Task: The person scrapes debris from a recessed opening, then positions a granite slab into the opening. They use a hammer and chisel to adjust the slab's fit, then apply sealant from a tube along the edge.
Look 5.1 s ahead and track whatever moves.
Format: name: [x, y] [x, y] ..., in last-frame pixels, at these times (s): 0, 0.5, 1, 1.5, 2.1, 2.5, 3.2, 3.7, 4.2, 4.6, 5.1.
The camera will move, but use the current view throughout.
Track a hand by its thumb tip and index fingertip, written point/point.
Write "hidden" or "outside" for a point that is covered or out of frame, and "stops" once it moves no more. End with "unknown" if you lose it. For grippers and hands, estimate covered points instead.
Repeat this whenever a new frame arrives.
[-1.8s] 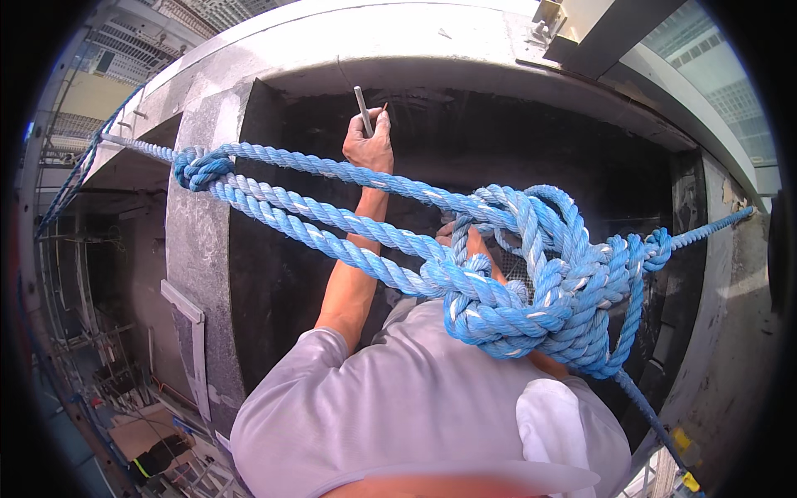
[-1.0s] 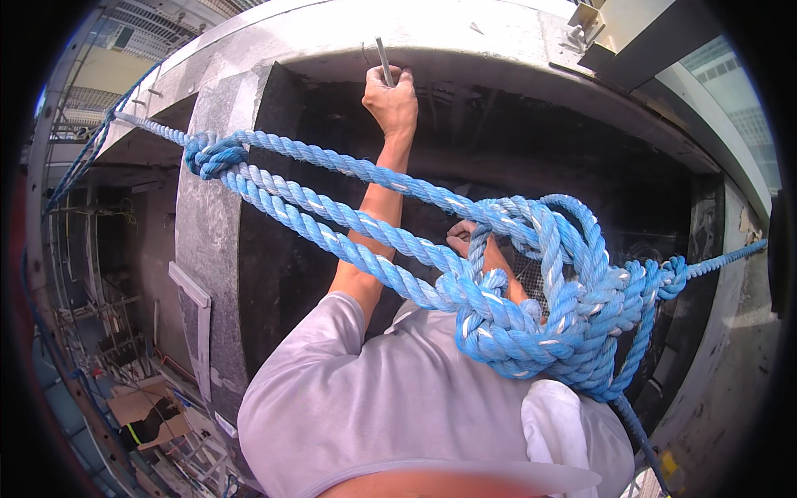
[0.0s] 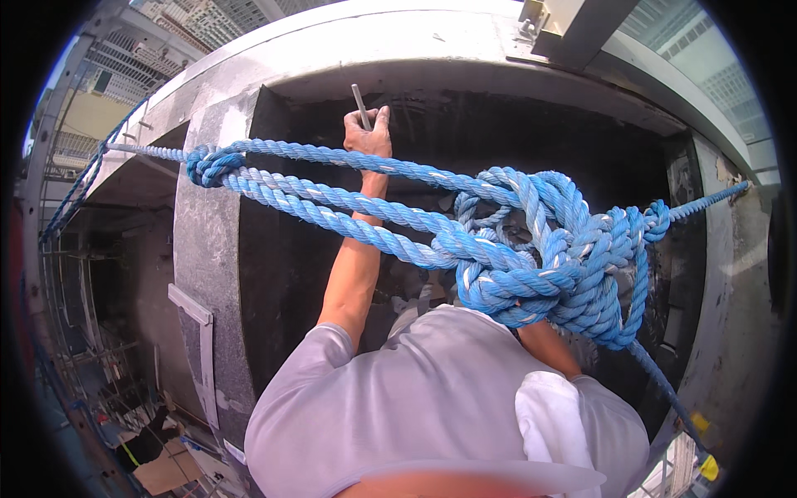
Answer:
short grey metal rod: [361, 107] [399, 259] hidden hidden hidden hidden hidden [441, 294] [521, 315] [551, 326] [518, 295]
thin metal rod: hidden hidden hidden hidden hidden hidden hidden hidden hidden [549, 345] [520, 323]
left hand: [383, 110]/[371, 115] [395, 260]/[393, 265] [370, 297]/[368, 300] [380, 309]/[378, 312] [376, 309]/[371, 310] [377, 319]/[372, 321] [411, 198]/[405, 182] [432, 292]/[431, 295] [513, 309]/[514, 307] [543, 338]/[546, 336] [510, 312]/[516, 308]
right hand: [477, 261]/[475, 260] [590, 277]/[586, 275] [638, 133]/[638, 133] [631, 112]/[631, 110] [624, 105]/[623, 105] [622, 104]/[620, 101] [542, 211]/[537, 209] [537, 281]/[536, 278] [546, 493]/[550, 492] outside outside

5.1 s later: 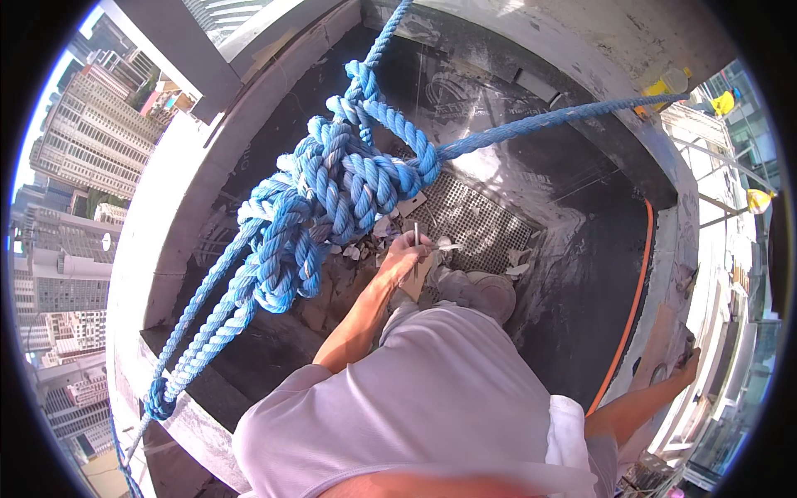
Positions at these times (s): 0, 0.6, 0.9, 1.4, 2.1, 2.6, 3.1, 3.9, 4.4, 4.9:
claw hammer: [686, 350] [664, 346] [513, 164] [439, 87] [424, 91] [415, 88] [402, 78] [378, 78] [406, 86] [407, 87]
short grey metal rod: [416, 235] [421, 177] [423, 140] [407, 113] [337, 56] [330, 56] [321, 58] [321, 50] [326, 47] [332, 43]
thin metal rod: [443, 247] [451, 184] [455, 142] [414, 77] [350, 33] [346, 36] [341, 39] [342, 41] [348, 38] [352, 34]
left hand: [427, 250]/[427, 243] [441, 163]/[444, 165] [439, 129]/[441, 134] [419, 102]/[419, 100] [346, 42]/[349, 45] [341, 42]/[347, 40] [331, 44]/[339, 43] [334, 41]/[342, 41] [337, 38]/[345, 38] [341, 35]/[349, 35]
right hand: [695, 346]/[691, 346] [648, 337]/[644, 324] [501, 210]/[497, 210] [436, 108]/[433, 113] [429, 110]/[428, 115] [420, 108]/[418, 111] [402, 97]/[409, 102] [370, 96]/[370, 91] [379, 90]/[380, 102] [385, 92]/[386, 105]

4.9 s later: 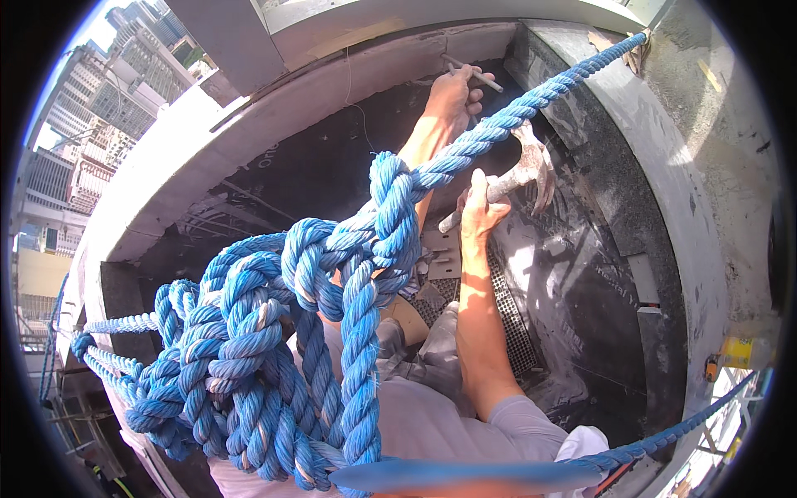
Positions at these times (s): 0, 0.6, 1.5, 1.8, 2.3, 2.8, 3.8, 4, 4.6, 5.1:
claw hammer: [508, 182] [513, 201] [493, 160] [524, 177] [486, 199] [494, 160] [510, 184] [527, 232] [497, 174] [519, 181]
short grey metal rod: [452, 68] [443, 70] [440, 66] [318, 134] [95, 472] [438, 58] hidden hidden [447, 46] hidden
thin metal rod: [477, 75] [470, 80] [468, 77] [477, 73] [477, 73] [466, 69] [477, 80] [470, 80] [458, 65] hidden
left hand: [469, 65]/[479, 70] [460, 67]/[473, 72] [457, 63]/[473, 71] [462, 156]/[464, 166] [100, 451]/[111, 452] [439, 78]/[455, 63] [470, 79]/[477, 77] [462, 77]/[464, 75] [446, 65]/[461, 54] unknown
right hand: [478, 172]/[469, 189] [476, 167]/[466, 186] [469, 159]/[466, 178] [511, 190]/[502, 192] [485, 215]/[463, 220] [485, 168]/[447, 174] [503, 196]/[463, 177] [524, 238]/[483, 206] [493, 185]/[450, 182] [516, 190]/[470, 188]

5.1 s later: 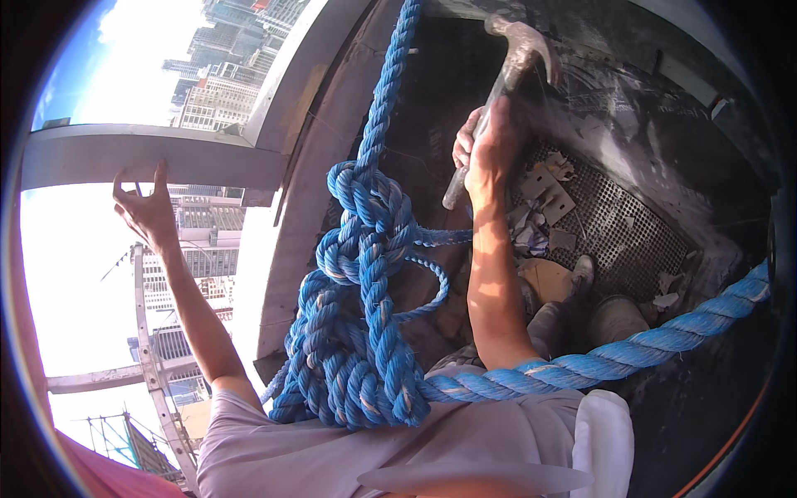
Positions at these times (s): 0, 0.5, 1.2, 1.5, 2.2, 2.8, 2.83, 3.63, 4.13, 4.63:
claw hammer: [502, 87] [502, 99] [593, 124] [451, 93] [469, 108] [472, 116] [488, 123] [664, 192] [522, 115] [511, 114]
short grey metal rod: [138, 190] [153, 179] [167, 170] [168, 156] [172, 161] [173, 166] [167, 174] [171, 172] stops
left hand: [161, 160]/[120, 171] [183, 141]/[154, 163] [193, 139]/[155, 152] [197, 128]/[161, 142] [195, 120]/[157, 141] [197, 134]/[169, 138] [197, 136]/[168, 140] [199, 147]/[171, 154] [201, 145]/[163, 160] [202, 142]/[164, 154]
right hand: [505, 97]/[473, 125] [511, 106]/[468, 129] [563, 112]/[548, 142] [436, 114]/[440, 134] [432, 126]/[441, 144] [437, 137]/[447, 153] [455, 134]/[464, 152] [620, 140]/[614, 168] [486, 124]/[496, 137] [471, 125]/[484, 143]

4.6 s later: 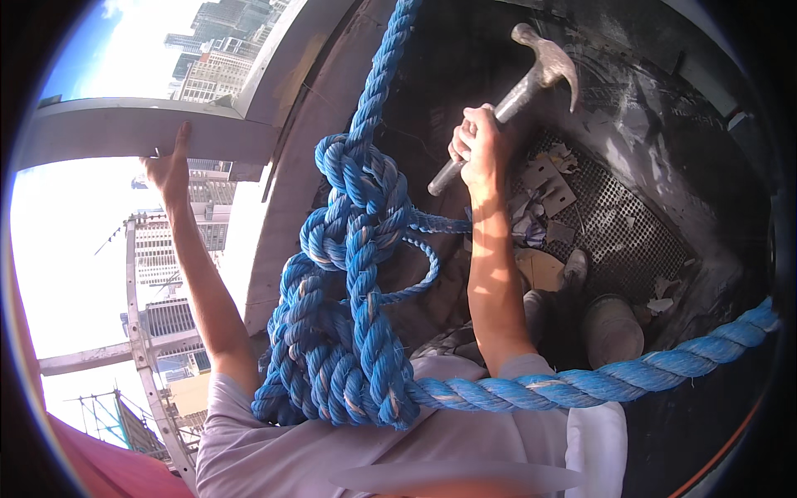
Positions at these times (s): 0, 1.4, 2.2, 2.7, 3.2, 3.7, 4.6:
claw hammer: [514, 100] [676, 205] [556, 192] [570, 241] [630, 302] [625, 335] hidden
short grey metal rod: [158, 152] [159, 157] [173, 301] [121, 272] hidden hidden hidden
left hand: [188, 122]/[150, 135] [189, 129]/[154, 144] [147, 264]/[154, 253] [135, 248]/[128, 212] unknown
right hand: [471, 108]/[484, 129] [624, 121]/[614, 153] [537, 183]/[546, 194] [580, 261]/[585, 267] [619, 321]/[618, 330] [607, 343]/[603, 352] [618, 251]/[626, 253]

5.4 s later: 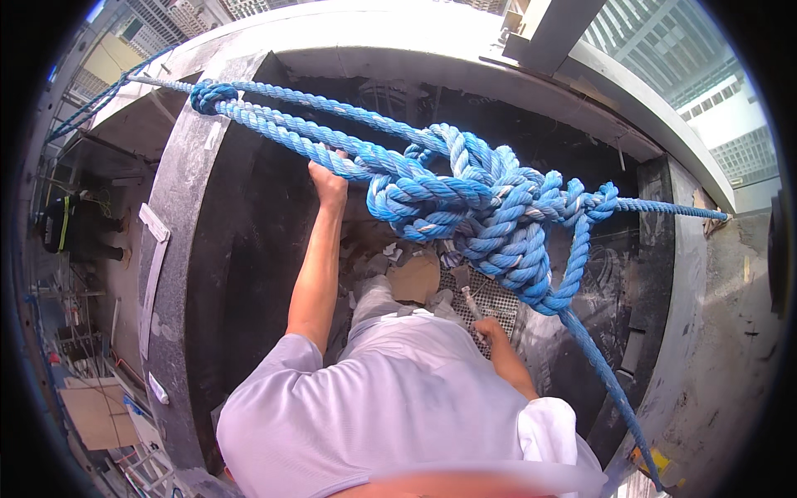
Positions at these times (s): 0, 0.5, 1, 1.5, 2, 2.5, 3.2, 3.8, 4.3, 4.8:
claw hammer: [472, 305] [436, 336] [424, 303] [401, 276] [415, 281] [429, 301] [423, 307] [419, 292] [401, 200] [394, 178]
short grey metal rod: hidden [356, 84] [336, 102] [239, 212] [282, 183] [319, 160] [354, 60] [369, 87] [359, 80] [364, 85]
left hand: [343, 146]/[341, 140] [367, 77]/[365, 72] [347, 98]/[348, 95] [238, 225]/[243, 215] [169, 290]/[159, 273] [311, 137]/[316, 136] [355, 59]/[355, 52] [369, 84]/[379, 75] [364, 89]/[364, 81] [367, 93]/[369, 84]
right hand: [470, 326]/[474, 330] [425, 346]/[426, 352] [415, 320]/[419, 327] [406, 301]/[410, 296] [421, 296]/[429, 300] [425, 318]/[430, 324] [414, 324]/[419, 334] [410, 294]/[416, 294] [394, 235]/[400, 214] [380, 222]/[390, 213]

